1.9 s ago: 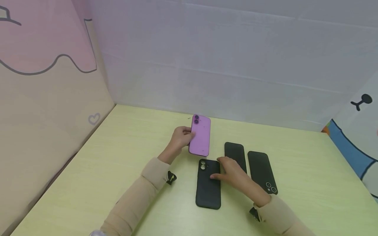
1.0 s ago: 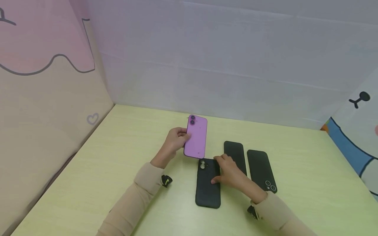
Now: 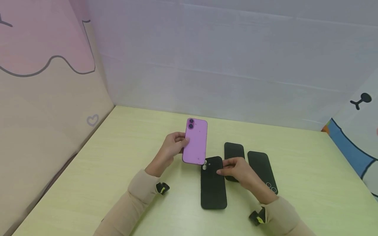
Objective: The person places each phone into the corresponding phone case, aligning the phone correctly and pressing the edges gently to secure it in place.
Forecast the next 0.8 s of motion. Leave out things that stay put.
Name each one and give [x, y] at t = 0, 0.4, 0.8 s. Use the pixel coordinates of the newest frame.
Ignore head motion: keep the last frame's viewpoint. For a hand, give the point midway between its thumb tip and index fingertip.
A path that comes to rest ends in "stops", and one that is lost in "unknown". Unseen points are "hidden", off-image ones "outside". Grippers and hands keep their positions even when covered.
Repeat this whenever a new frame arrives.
black phone case: hidden [219, 177] [229, 165]

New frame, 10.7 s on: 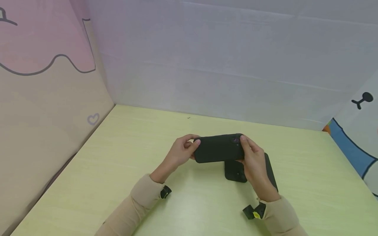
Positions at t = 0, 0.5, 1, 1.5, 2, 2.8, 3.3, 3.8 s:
left hand: [200, 141] [198, 140] [197, 140] [197, 141] [197, 143] [197, 140] [198, 141] [202, 150]

